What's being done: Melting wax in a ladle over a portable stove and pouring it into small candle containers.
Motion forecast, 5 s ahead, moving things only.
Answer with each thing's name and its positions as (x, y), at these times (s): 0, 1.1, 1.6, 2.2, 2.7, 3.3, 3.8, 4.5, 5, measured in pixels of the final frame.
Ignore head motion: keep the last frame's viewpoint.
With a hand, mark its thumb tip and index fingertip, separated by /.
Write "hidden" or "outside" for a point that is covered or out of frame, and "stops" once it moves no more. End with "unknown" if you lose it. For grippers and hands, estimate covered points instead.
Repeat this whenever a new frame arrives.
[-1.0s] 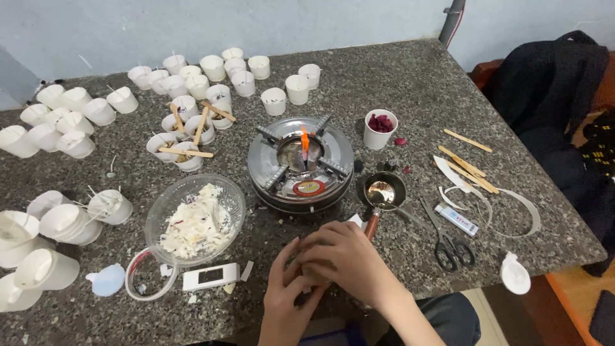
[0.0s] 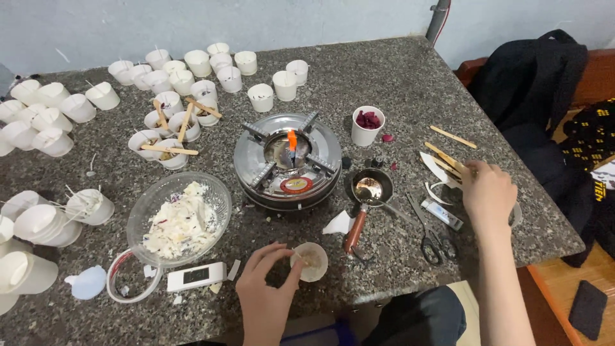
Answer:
wooden wick-holder stick: (447, 159) (405, 178) (311, 264) (304, 261) (308, 259) (326, 254) (328, 250) (324, 255) (324, 255)
small translucent candle cup: (309, 261) (310, 269) (312, 272) (312, 275) (315, 276) (340, 271) (330, 264) (320, 255) (320, 255)
left hand: (299, 262)/(295, 253) (309, 268)/(313, 260) (306, 270)/(308, 262) (309, 269)/(312, 264) (310, 269)/(311, 260) (334, 289)/(299, 263) (339, 282)/(302, 260) (328, 292)/(301, 259) (401, 243)/(396, 207)
right hand: (466, 169)/(468, 163) (418, 199)/(406, 203) (323, 268)/(314, 264) (318, 266)/(310, 262) (323, 268)/(317, 263) (332, 266)/(331, 264) (338, 268)/(333, 259) (346, 225)/(363, 245) (388, 257)/(375, 258)

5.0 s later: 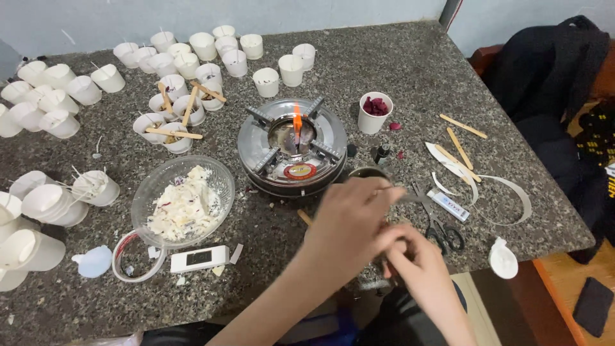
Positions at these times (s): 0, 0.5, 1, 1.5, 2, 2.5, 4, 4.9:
metal ladle with wooden handle: (371, 183) (360, 212) (348, 222) (346, 221) (347, 219) (347, 217) (347, 215) (367, 181)
metal spoon: (402, 198) (337, 209) (312, 229) (305, 233) (305, 233) (311, 229) (325, 231) (367, 197)
left hand: (405, 231)/(401, 194) (364, 205)/(360, 195) (316, 229)/(319, 220) (309, 232)/(313, 223) (303, 235)/(305, 224) (299, 238)/(300, 231) (316, 238)/(311, 235) (356, 222)/(357, 209)
right hand: (391, 245)/(377, 246) (377, 262)/(381, 267) (372, 272)/(382, 270) (374, 275)/(382, 268) (381, 278)/(384, 265) (380, 277)/(388, 262) (370, 263)/(380, 262) (378, 214)/(375, 229)

